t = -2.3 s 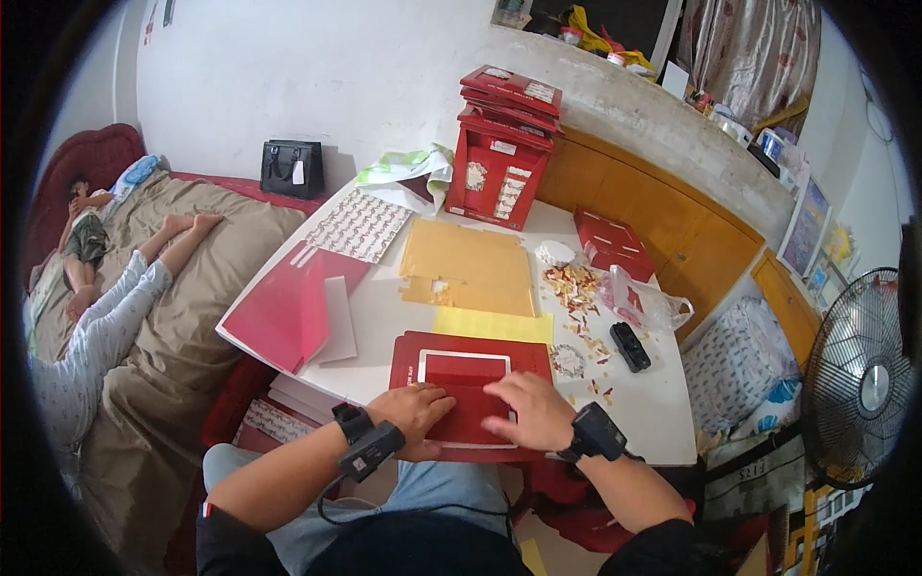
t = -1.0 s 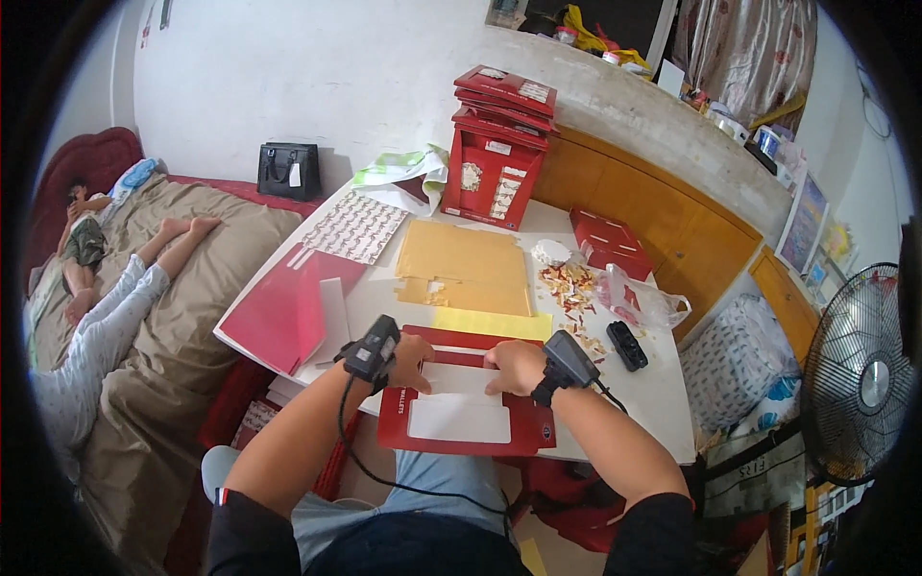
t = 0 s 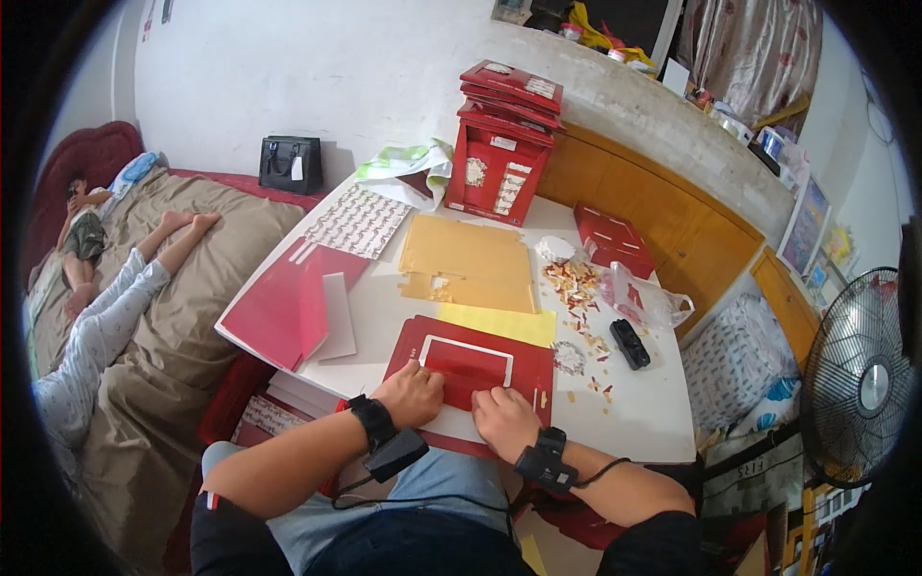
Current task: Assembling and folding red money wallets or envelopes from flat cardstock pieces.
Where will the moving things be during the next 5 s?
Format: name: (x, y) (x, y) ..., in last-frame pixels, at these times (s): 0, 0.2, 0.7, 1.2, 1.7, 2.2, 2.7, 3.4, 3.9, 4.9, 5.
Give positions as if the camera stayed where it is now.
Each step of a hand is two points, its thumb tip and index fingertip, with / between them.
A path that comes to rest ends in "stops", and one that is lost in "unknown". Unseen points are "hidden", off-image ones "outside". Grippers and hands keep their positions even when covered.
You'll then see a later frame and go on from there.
left hand: (434, 396)/(430, 389) (429, 399)/(436, 385) (441, 401)/(444, 394) (438, 385)/(431, 377) (432, 383)/(409, 361) (443, 423)/(443, 394) (437, 418)/(432, 386) (418, 450)/(417, 368) (435, 442)/(440, 423) stops
right hand: (481, 416)/(483, 410) (481, 418)/(483, 414) (484, 414)/(479, 402) (471, 391)/(484, 390) (463, 393)/(494, 389) (471, 394)/(498, 390) (494, 400)/(513, 396) (510, 437)/(492, 427) (528, 449)/(530, 437) (506, 442)/(529, 399) (505, 441)/(527, 397)

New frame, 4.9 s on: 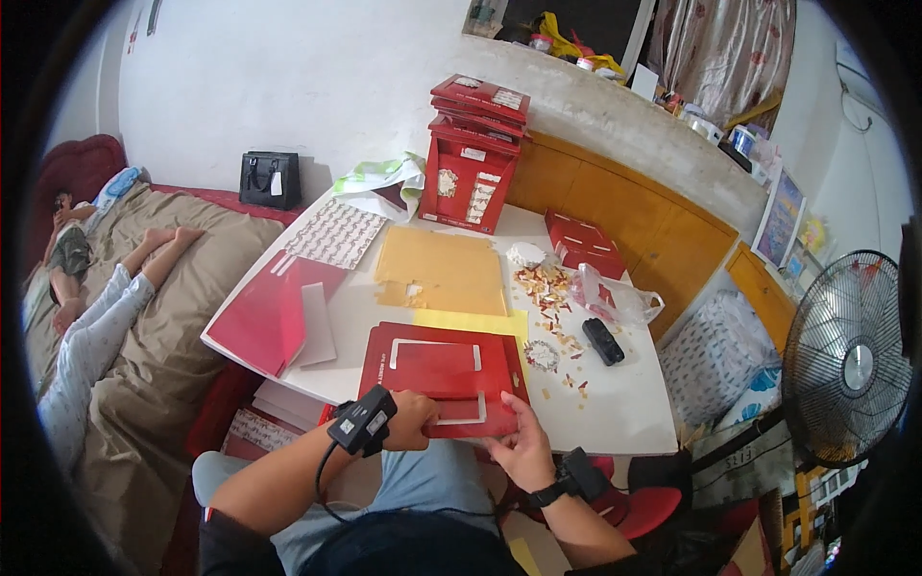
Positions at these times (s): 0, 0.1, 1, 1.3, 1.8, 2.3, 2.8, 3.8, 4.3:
red cardstock money wallet package: (438, 382) (438, 382) (457, 370) (457, 371) (459, 376) (455, 374) (454, 374) (452, 377) (441, 371)
left hand: (418, 440)/(422, 429) (418, 438)/(422, 427) (428, 422)/(441, 406) (426, 418)/(441, 402) (425, 426)/(444, 413) (417, 417)/(433, 408) (416, 413)/(434, 405) (417, 420)/(443, 409) (421, 413)/(440, 398)
right hand: (484, 440)/(503, 397) (483, 440)/(502, 396) (493, 426)/(514, 392) (494, 427)/(521, 387) (494, 433)/(530, 383) (491, 430)/(529, 382) (455, 464)/(463, 426) (455, 465)/(461, 426) (451, 452)/(450, 414)

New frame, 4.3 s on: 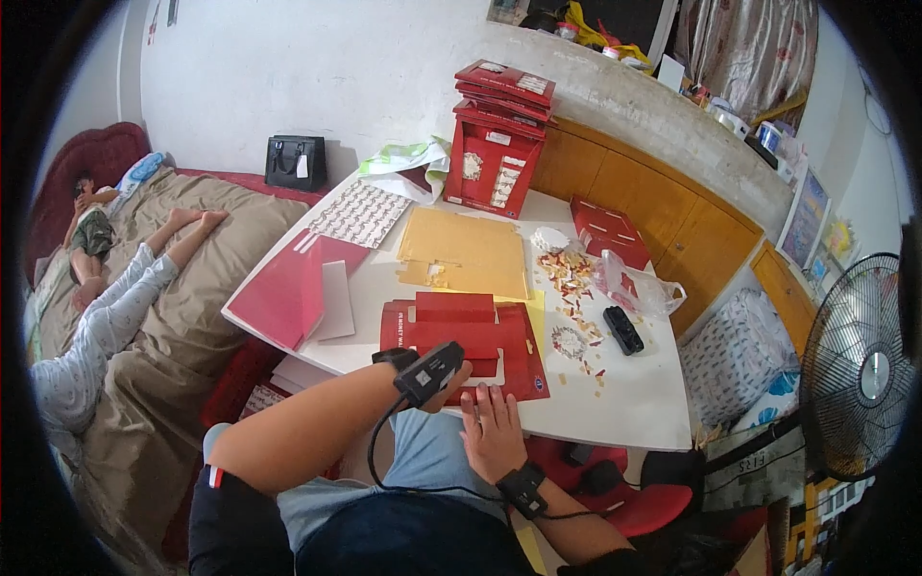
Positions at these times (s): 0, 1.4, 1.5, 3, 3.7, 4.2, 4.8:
red cardstock money wallet package: (461, 350) (464, 348) (465, 348) (463, 345) (482, 345) (551, 311) (481, 363)
left hand: (438, 390)/(458, 377) (406, 409)/(414, 389) (406, 409)/(414, 389) (388, 395)/(384, 367) (424, 399)/(408, 343) (388, 388)/(364, 326) (382, 402)/(398, 390)
right hand: (465, 432)/(467, 393) (487, 424)/(504, 392) (487, 424)/(503, 392) (493, 428)/(512, 395) (495, 389)/(488, 369) (620, 355)/(641, 309) (574, 382)/(577, 354)

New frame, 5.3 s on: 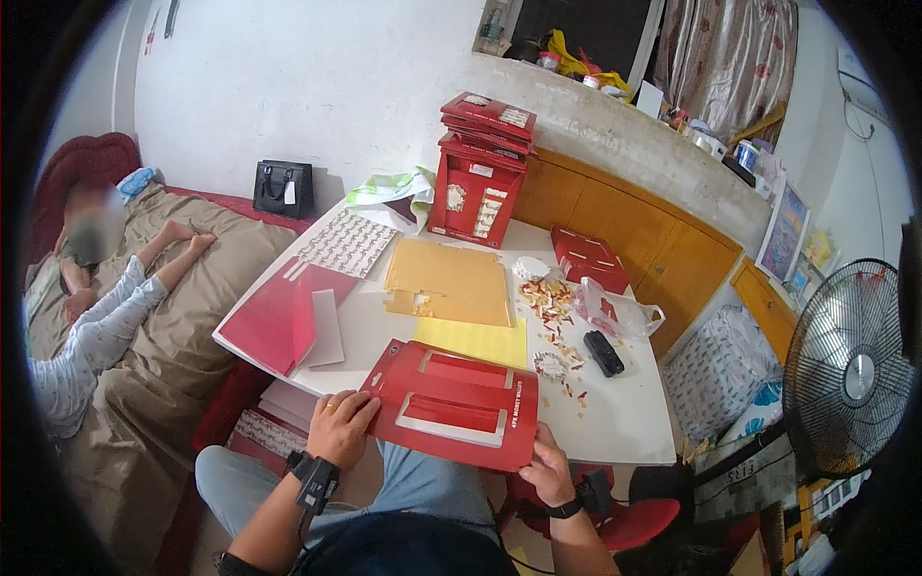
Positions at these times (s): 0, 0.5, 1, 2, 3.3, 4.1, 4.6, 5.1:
red cardstock money wallet package: (455, 405) (448, 402) (450, 409) (446, 419) (436, 413) (443, 424) (446, 437) (446, 434)
left hand: (368, 426)/(381, 406) (433, 459)/(443, 434) (449, 470)/(477, 438) (453, 484)/(486, 450) (447, 477)/(459, 458) (388, 488)/(406, 483) (398, 500)/(426, 514) (386, 498)/(401, 498)
right hand: (516, 465)/(512, 438) (496, 461)/(491, 455) (487, 472)/(486, 444) (491, 483)/(486, 455) (480, 477)/(473, 462) (495, 483)/(485, 467) (468, 494)/(452, 476) (471, 492)/(457, 475)

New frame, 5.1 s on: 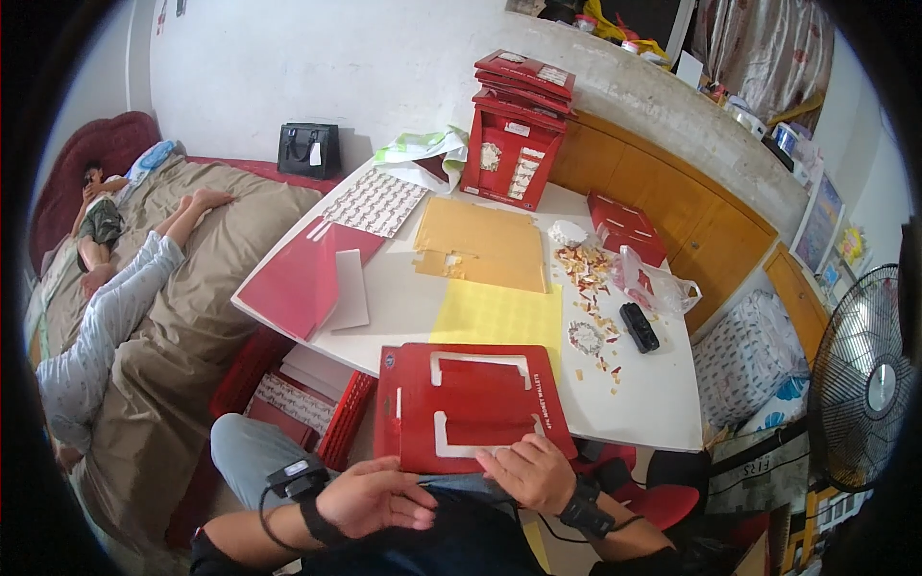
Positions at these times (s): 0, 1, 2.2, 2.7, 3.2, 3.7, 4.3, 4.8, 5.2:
red cardstock money wallet package: (474, 406) (478, 389) (463, 382) (460, 385) (464, 383) (479, 385) (494, 415) (483, 425) (474, 438)
left hand: (406, 474)/(422, 473) (436, 458)/(454, 442) (417, 440)/(433, 427) (410, 442)/(427, 431) (397, 440)/(408, 430) (381, 422)/(385, 413) (404, 415)/(408, 393) (414, 398)/(402, 361) (411, 409)/(400, 376)
right hand: (496, 470)/(483, 451) (472, 453)/(467, 438) (528, 445)/(520, 432) (545, 450)/(546, 433) (543, 449)/(536, 438) (558, 411)/(594, 366) (565, 390)/(574, 360) (556, 419)/(584, 388) (546, 435)/(557, 417)

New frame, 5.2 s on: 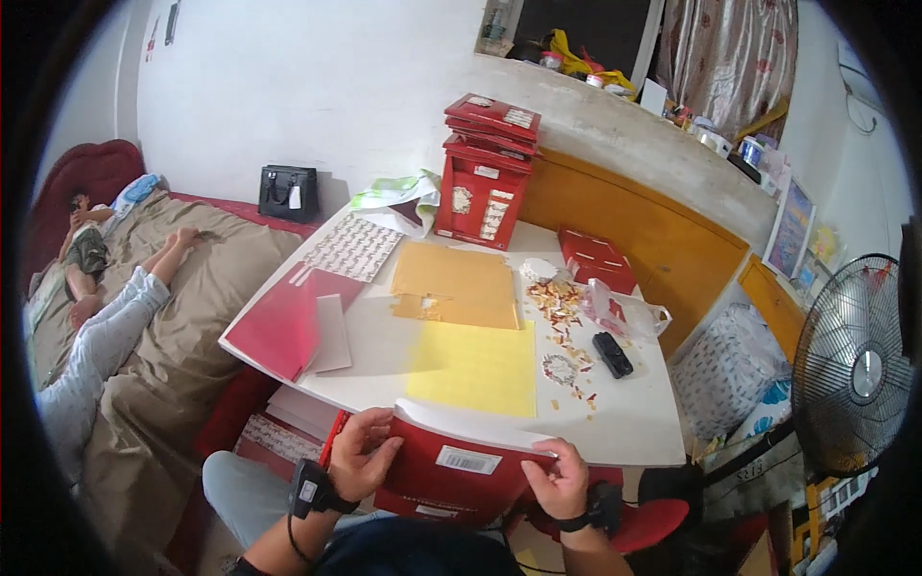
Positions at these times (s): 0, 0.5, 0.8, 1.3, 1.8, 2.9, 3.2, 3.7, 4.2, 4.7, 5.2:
red cardstock money wallet package: (458, 468) (454, 472) (457, 473) (460, 477) (460, 463) (465, 453) (466, 453) (470, 455) (464, 440) stops
left hand: (397, 443)/(385, 413) (401, 448)/(388, 416) (393, 450)/(393, 425) (391, 438)/(390, 430) (394, 409)/(396, 402) (385, 418)/(442, 401) (397, 428)/(450, 408) (412, 436)/(457, 414) (428, 445)/(469, 426) (439, 453)/(474, 431) (432, 443)/(474, 432)
right hand: (527, 462)/(536, 445) (532, 465)/(535, 439) (529, 465)/(533, 440) (538, 457)/(542, 447) (546, 431)/(544, 425) (534, 435)/(551, 405) (531, 439)/(551, 407) (535, 440)/(555, 410) (498, 467)/(500, 441) (467, 490)/(465, 454) (485, 480)/(489, 445)

